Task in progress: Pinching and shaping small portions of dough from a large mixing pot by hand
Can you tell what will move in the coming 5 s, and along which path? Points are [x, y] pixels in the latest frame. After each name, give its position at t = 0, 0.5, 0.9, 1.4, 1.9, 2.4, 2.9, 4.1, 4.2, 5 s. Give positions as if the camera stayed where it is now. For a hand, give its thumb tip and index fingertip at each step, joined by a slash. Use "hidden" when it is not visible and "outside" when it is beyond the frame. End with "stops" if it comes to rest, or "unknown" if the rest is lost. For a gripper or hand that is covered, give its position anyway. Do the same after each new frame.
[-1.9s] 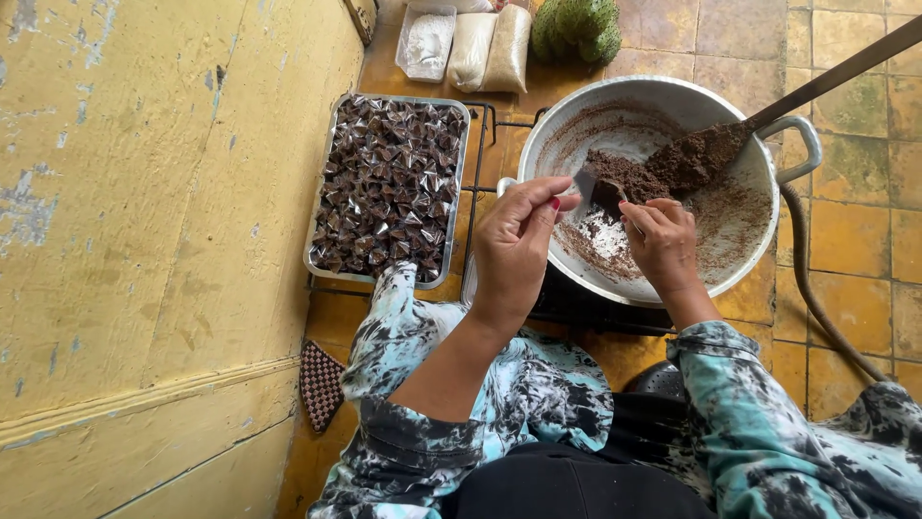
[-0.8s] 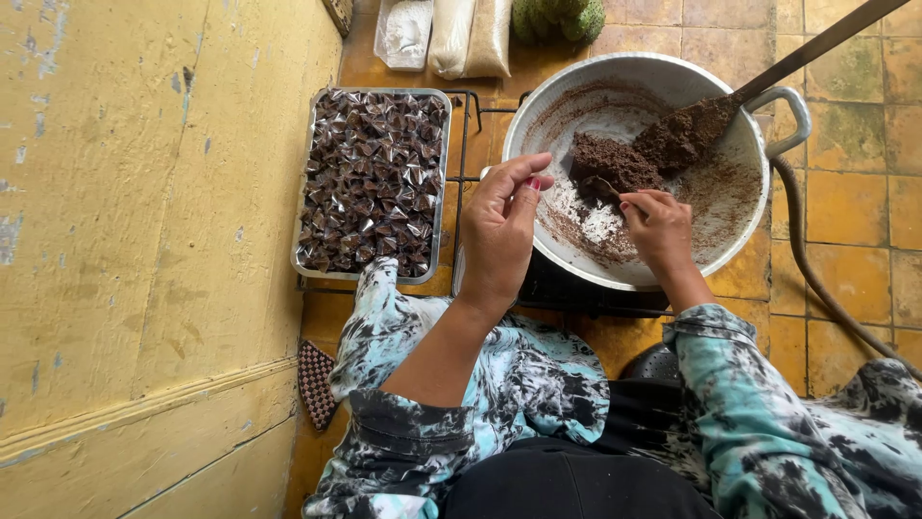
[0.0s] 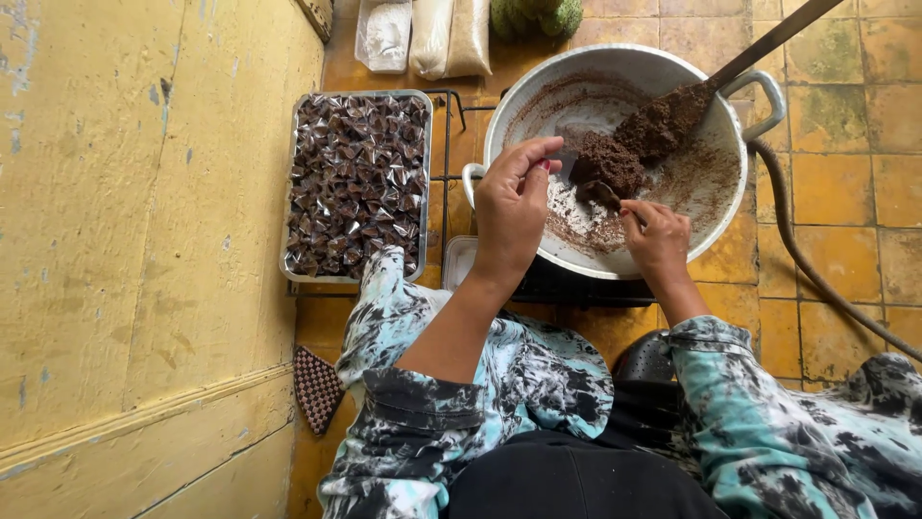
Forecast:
small metal spoon: [615, 199] [595, 213] [607, 200] [608, 208] [594, 202] [604, 222] [614, 205] [601, 199] [602, 204] [609, 205]
left hand: [540, 158]/[560, 139] [541, 159]/[561, 142] [541, 164]/[562, 149] [539, 169]/[560, 154] [533, 176]/[555, 163] [528, 184]/[550, 172] [532, 188]/[555, 177] [529, 188]/[556, 175] [531, 189]/[556, 176] [548, 198]/[579, 184]
right hand: [624, 210]/[622, 205] [609, 216]/[604, 211] [615, 214]/[610, 207] [634, 201]/[632, 211] [617, 196]/[610, 202] [623, 216]/[622, 217] [615, 222]/[613, 208] [614, 221]/[609, 209] [613, 222]/[608, 210] [620, 223]/[616, 213]

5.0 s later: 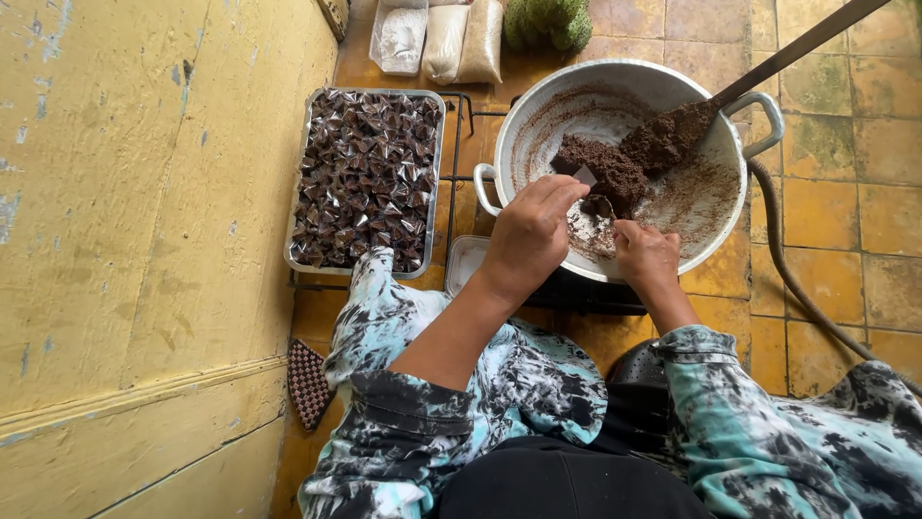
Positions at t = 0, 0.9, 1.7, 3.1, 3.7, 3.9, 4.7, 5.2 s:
small metal spoon: [611, 216] [617, 229] [590, 230] [623, 187] [605, 189] [601, 187] [607, 190] [618, 188]
clear plastic wrapper: [583, 179] [578, 178] [576, 183] [556, 162] [556, 171] stops
small portion of brown dough: hidden hidden hidden [602, 166] [562, 158] stops
left hand: [560, 201]/[592, 188] [553, 201]/[583, 188] [552, 203]/[580, 195] [547, 187]/[538, 142] [554, 181]/[536, 137] [555, 186]/[539, 143] [552, 178]/[539, 140] [550, 177]/[539, 140]
right hand: [621, 234]/[617, 225] [634, 244]/[626, 234] [599, 244]/[596, 234] [634, 212]/[627, 193] [621, 216]/[614, 199] [616, 218]/[611, 199] [619, 213]/[616, 195] [628, 209]/[627, 191]

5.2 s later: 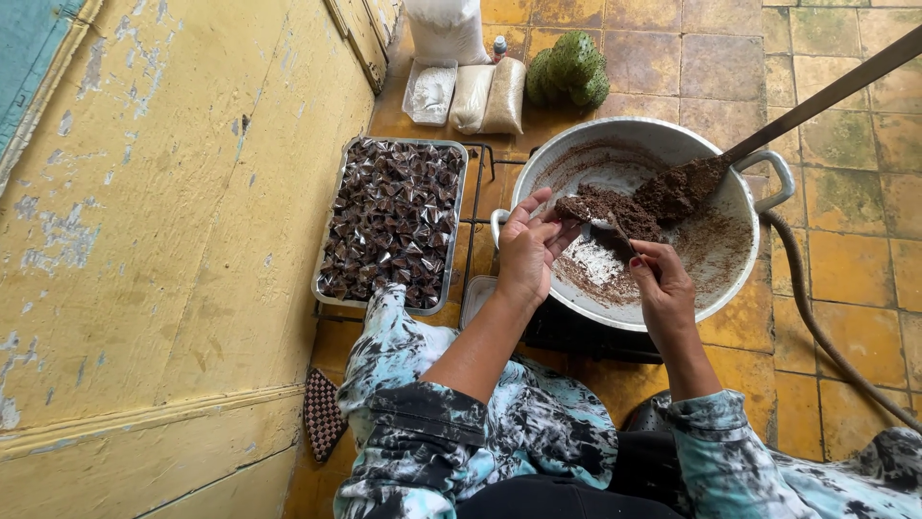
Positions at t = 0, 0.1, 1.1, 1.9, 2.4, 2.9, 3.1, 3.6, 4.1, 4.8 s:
small metal spoon: [624, 236] [625, 232] [646, 278] hidden hidden hidden hidden hidden hidden hidden
clear plastic wrapper: [569, 218] [570, 215] [580, 230] [603, 253] [606, 263] [620, 264] [622, 265] [636, 282] [639, 294] [637, 286]
small portion of brown dough: [571, 209] [571, 206] [581, 227] [602, 246] [607, 257] [621, 259] [623, 261] [634, 284] [641, 302] [637, 286]
left hand: [558, 224]/[549, 190] [559, 224]/[549, 190] [563, 238]/[559, 200] [586, 251]/[591, 234] [588, 249]/[591, 245] [619, 272]/[619, 244] [619, 265]/[622, 245] [610, 260]/[634, 272] [633, 303]/[643, 273] [626, 290]/[632, 270]
right hand: [634, 256]/[633, 239] [637, 256]/[636, 239] [661, 290]/[658, 280] [619, 267]/[627, 251] [628, 272]/[620, 247] [645, 274]/[640, 242] [642, 280]/[653, 244] [663, 278]/[664, 272] [665, 276]/[660, 255] [649, 287]/[642, 260]

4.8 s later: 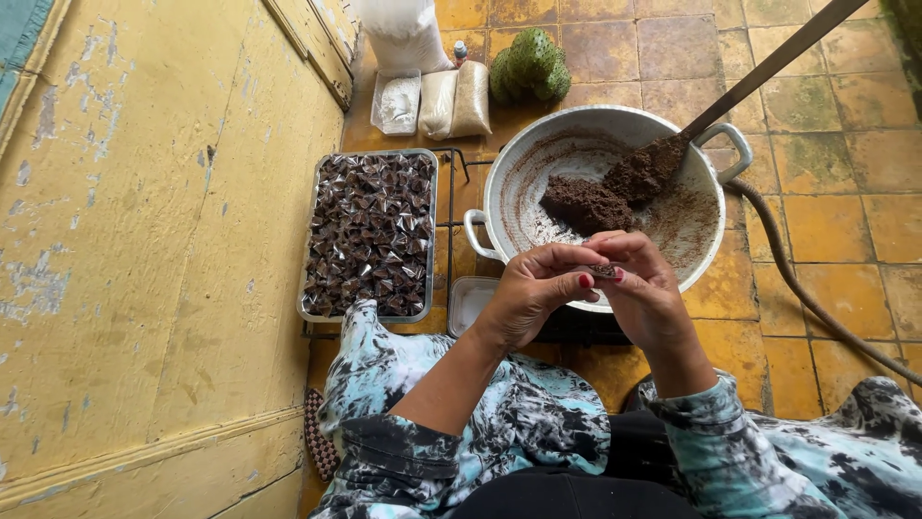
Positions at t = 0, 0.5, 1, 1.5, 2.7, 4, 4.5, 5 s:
clear plastic wrapper: [602, 271] [607, 275] [598, 268] [590, 261] [585, 260] [595, 266] stops
left hand: [591, 276]/[596, 255] [595, 274]/[602, 258] [609, 286]/[613, 265] [573, 249]/[588, 242] [573, 247]/[578, 244] [586, 259]/[590, 249] [576, 255]/[579, 239] [588, 261]/[589, 248]
right hand: [615, 271]/[605, 245] [628, 265]/[590, 238] [619, 266]/[592, 229] [602, 262]/[603, 257] [603, 262]/[603, 241] [608, 264]/[604, 252] [614, 255]/[591, 247] [612, 262]/[606, 255]

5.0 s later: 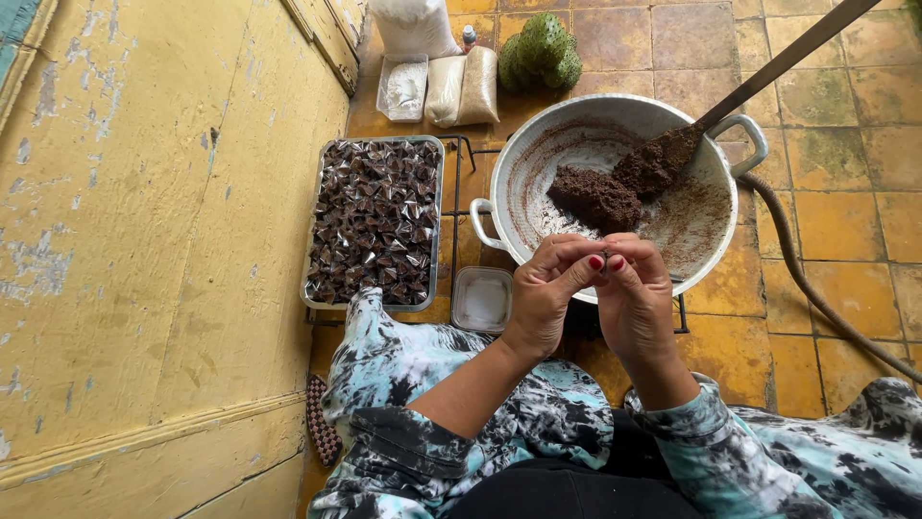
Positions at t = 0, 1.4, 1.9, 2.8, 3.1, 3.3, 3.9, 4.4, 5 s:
clear plastic wrapper: hidden hidden hidden hidden hidden hidden [475, 263] [471, 246] [537, 208]
left hand: [596, 254]/[596, 241] [561, 326]/[559, 315] [448, 264]/[445, 246] [421, 238]/[419, 221] [433, 238]/[437, 224] [440, 244]/[445, 229] [460, 266]/[465, 250] [457, 253]/[463, 245] [518, 226]/[528, 216]
right hand: [620, 256]/[614, 248] [412, 278]/[407, 255] [475, 295]/[467, 287] [479, 291]/[477, 290] [487, 290]/[488, 291] [495, 283]/[494, 294] [481, 274]/[488, 298] [501, 308]/[493, 296] [544, 259]/[540, 249]

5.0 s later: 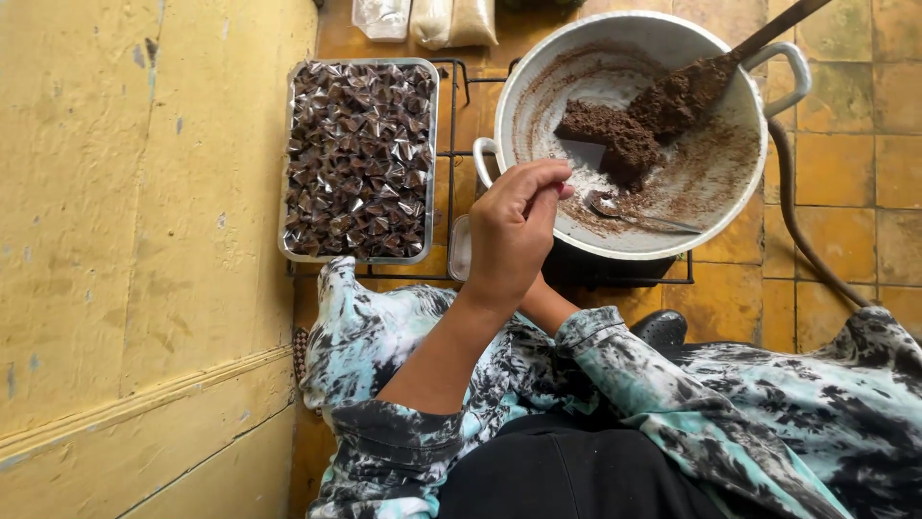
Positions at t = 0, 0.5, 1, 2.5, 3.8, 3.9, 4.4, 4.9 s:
small metal spoon: [641, 218] [641, 218] [645, 217] [625, 167] [678, 157] [683, 149] [654, 180] [630, 175]
clear plastic wrapper: [581, 157] [601, 126] [594, 131] [562, 128] [565, 134] [566, 135] [563, 138] [564, 155]
small portion of brown dough: hidden hidden hidden hidden [633, 126] [644, 88] [621, 151] [576, 145]
left hand: [555, 179]/[569, 167] [587, 149]/[609, 133] [579, 148]/[598, 130] [548, 146]/[566, 126] [550, 155]/[563, 126] [550, 159]/[560, 124] [553, 166]/[546, 122] [561, 170]/[546, 128]
right hand: [554, 208]/[550, 196] [623, 207]/[632, 203] [653, 226]/[661, 226] [635, 191]/[630, 182] [706, 173]/[696, 161] [696, 179]/[690, 158] [648, 192]/[636, 176] [629, 197]/[619, 180]

